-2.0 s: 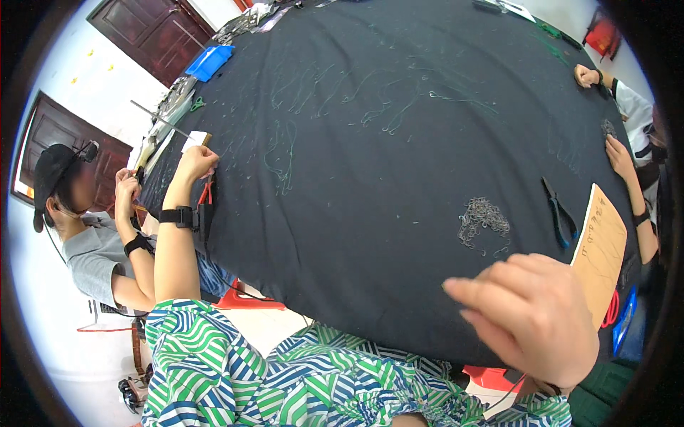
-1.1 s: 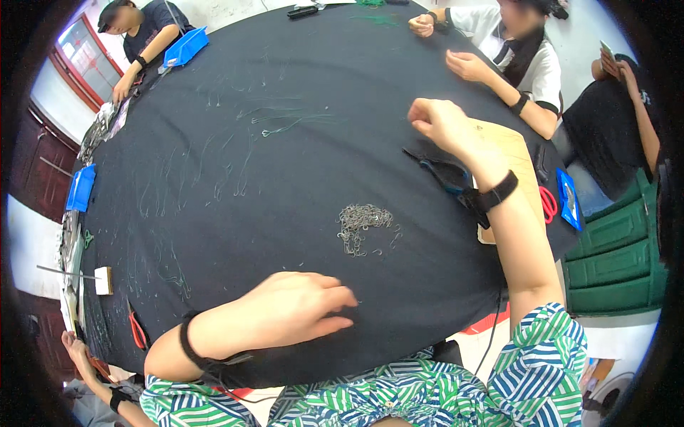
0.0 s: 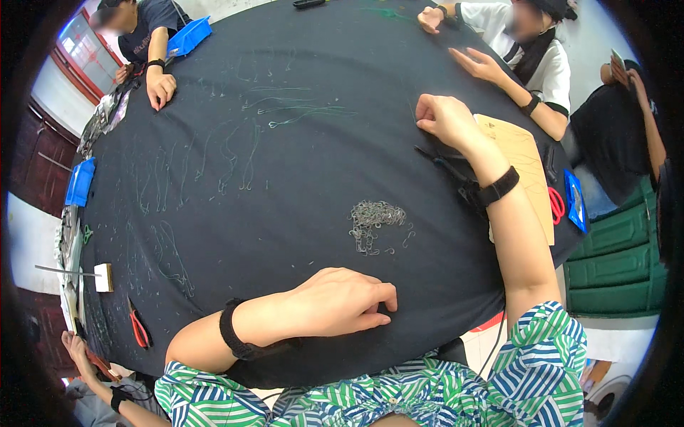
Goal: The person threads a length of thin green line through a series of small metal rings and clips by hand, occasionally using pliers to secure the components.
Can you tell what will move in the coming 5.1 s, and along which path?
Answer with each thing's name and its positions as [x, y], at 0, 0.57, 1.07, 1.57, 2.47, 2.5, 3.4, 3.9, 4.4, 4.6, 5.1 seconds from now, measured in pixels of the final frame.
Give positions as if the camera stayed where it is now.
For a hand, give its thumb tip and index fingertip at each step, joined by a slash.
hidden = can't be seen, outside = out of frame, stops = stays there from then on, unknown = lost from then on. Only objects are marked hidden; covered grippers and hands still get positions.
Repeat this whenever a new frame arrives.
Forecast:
thin green line: hidden [415, 105] [415, 105] [416, 108] [366, 175] [364, 173] [346, 183] [314, 176] [240, 219] [352, 181] [245, 212]
left hand: [386, 321]/[389, 306] [389, 316]/[388, 304] [389, 315]/[387, 303] [388, 315]/[386, 302] [352, 192]/[353, 162] [357, 196]/[357, 169] [340, 191]/[337, 192] [252, 204]/[242, 201] [337, 182]/[346, 182] [345, 182]/[346, 189] [354, 191]/[354, 199]
right hand: [422, 122]/[423, 117] [425, 123]/[428, 121] [429, 123]/[430, 121] [427, 123]/[430, 120] [372, 174]/[371, 181] [368, 174]/[369, 180] [359, 176]/[356, 171] [376, 161]/[376, 160] [364, 181]/[369, 180] [365, 182]/[372, 177] [418, 219]/[421, 216]

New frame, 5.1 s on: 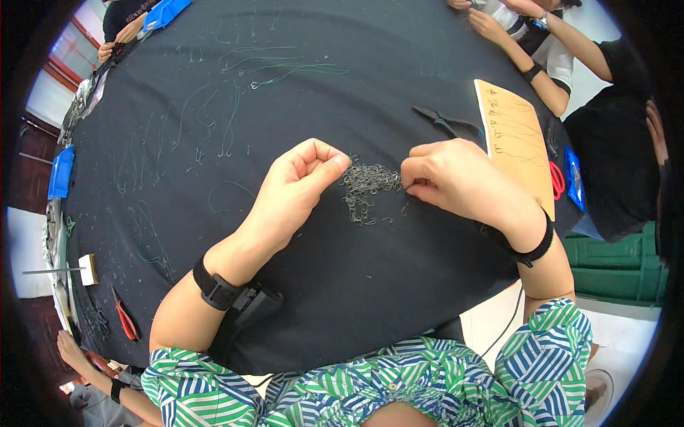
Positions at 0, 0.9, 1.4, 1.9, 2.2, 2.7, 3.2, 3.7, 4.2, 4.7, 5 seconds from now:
small metal hook: [405, 191] [334, 149] [337, 139] [337, 150] [345, 152] [339, 151] [341, 155] [350, 165] [346, 160] [347, 162] [350, 165]
left hand: [345, 155]/[345, 164] [316, 144]/[319, 152] [325, 144]/[330, 154] [327, 150]/[334, 163] [334, 149]/[335, 166] [330, 148]/[339, 160] [328, 149]/[335, 163] [339, 164]/[342, 171] [332, 157]/[340, 167] [339, 161]/[343, 169] [337, 162]/[340, 170]
right hand: [417, 187]/[420, 184] [343, 149]/[349, 150] [344, 132]/[349, 135] [345, 144]/[348, 138] [354, 145]/[359, 140] [352, 147]/[354, 138] [360, 154]/[363, 143] [371, 165]/[372, 159] [366, 159]/[367, 147] [369, 161]/[372, 155] [358, 171]/[351, 150]

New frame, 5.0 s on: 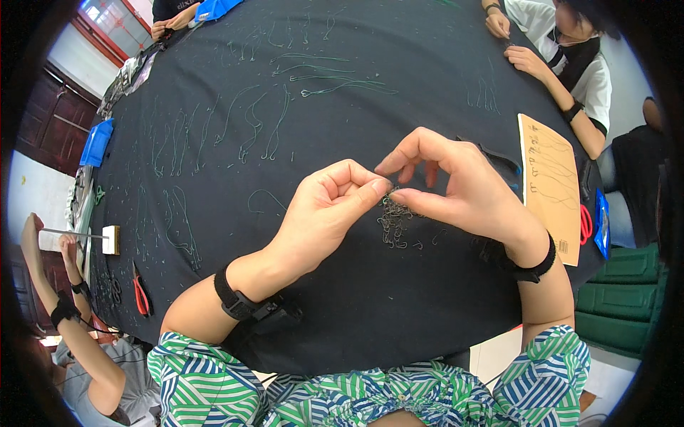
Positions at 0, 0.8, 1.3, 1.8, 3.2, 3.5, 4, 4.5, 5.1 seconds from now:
thin green line: [262, 190] [260, 190] [261, 190] [261, 191] [417, 151] [442, 118] [399, 168] [417, 144] [421, 156]
small metal hook: [393, 187] [389, 183] [389, 183] [390, 185] [374, 99] [376, 103] [398, 125] [415, 147] [418, 158]
left hand: [381, 182]/[383, 190] [378, 182]/[380, 187] [378, 184]/[381, 186] [378, 184]/[381, 186] [364, 97]/[367, 100] [366, 101]/[368, 105] [391, 123]/[386, 125] [405, 148]/[402, 151] [408, 160]/[406, 159]
right hand: [400, 194]/[396, 173] [406, 183]/[409, 179] [407, 185]/[409, 178] [408, 189]/[415, 178] [484, 134]/[463, 146] [568, 88]/[554, 84] [472, 104]/[455, 80] [446, 145]/[444, 116] [439, 157]/[440, 128]

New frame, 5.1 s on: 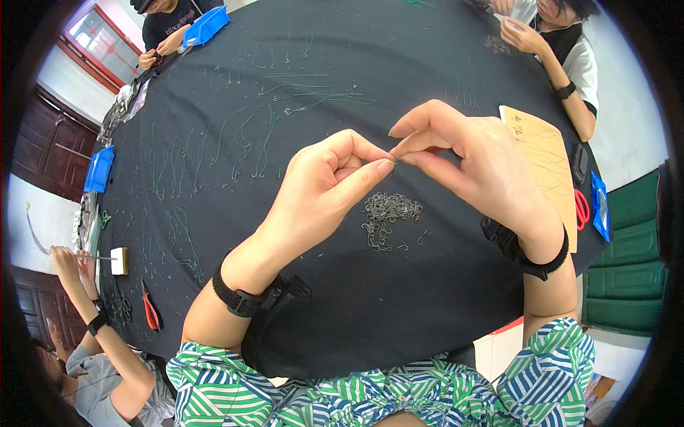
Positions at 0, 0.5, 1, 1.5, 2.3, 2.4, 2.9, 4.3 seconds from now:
thin green line: [397, 160] [398, 157] [395, 148] [396, 158] [397, 159] [396, 159] [391, 153] [349, 211]
left hand: [385, 165]/[384, 165] [380, 162]/[373, 168] [382, 159]/[384, 156] [386, 163]/[386, 162] [385, 161]/[384, 161] [385, 161]/[384, 161] [378, 158]/[377, 161] [375, 155]/[373, 156]
right hand: [413, 159]/[410, 132] [416, 164]/[415, 150] [415, 150]/[422, 146] [415, 157]/[421, 152] [418, 158]/[421, 153] [418, 159]/[420, 154] [415, 157]/[424, 142] [397, 169]/[404, 160]

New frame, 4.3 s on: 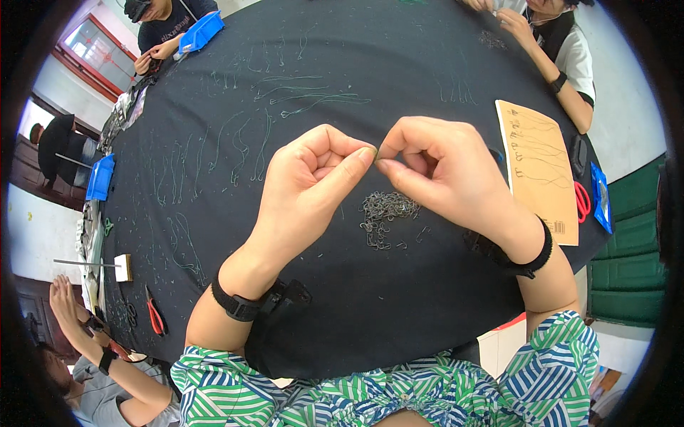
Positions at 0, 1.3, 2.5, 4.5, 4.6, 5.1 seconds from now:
thin green line: [343, 211] [370, 156] [376, 153] [361, 156] [366, 152] [379, 152]
small metal hook: [376, 155] [371, 156] [379, 162] [361, 138] [364, 141] [377, 150]
left hand: [367, 155]/[365, 156] [362, 149]/[358, 156] [366, 164]/[353, 171] [349, 144]/[344, 149] [351, 147]/[347, 150] [364, 158]/[355, 157]
right hand: [389, 168]/[396, 159] [368, 163]/[374, 169] [380, 142]/[379, 144] [375, 178]/[378, 176] [376, 174]/[380, 170] [384, 134]/[379, 134]

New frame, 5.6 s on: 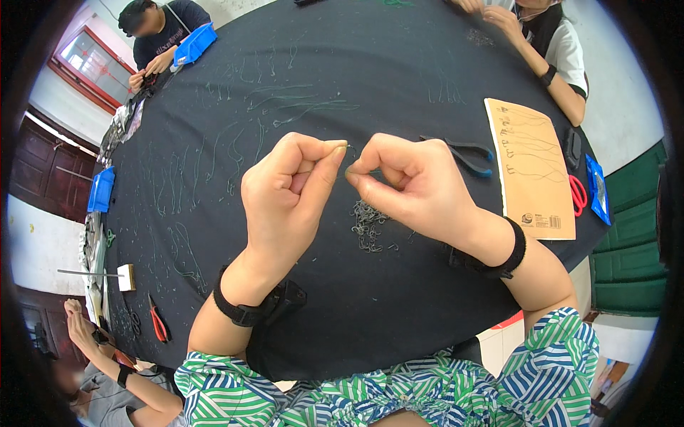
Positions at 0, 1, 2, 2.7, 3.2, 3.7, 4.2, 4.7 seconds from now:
thin green line: [347, 160] [342, 178] [347, 160] [361, 166] [348, 158] [358, 155] [357, 157] [331, 182]
small metal hook: [347, 145] [350, 145] [348, 146] [357, 154] [350, 145] [361, 157] [358, 154] [317, 126]
left hand: [338, 155]/[333, 155] [339, 152]/[336, 153] [338, 152]/[335, 156] [348, 160]/[340, 164] [338, 151]/[339, 149] [355, 164]/[346, 166] [347, 159]/[341, 161] [302, 123]/[311, 126]
right hand: [363, 185]/[369, 179] [360, 171]/[362, 172] [361, 180]/[369, 177] [360, 147]/[360, 152] [363, 179]/[367, 173] [368, 150]/[369, 147] [358, 162]/[353, 170] [349, 233]/[354, 230]

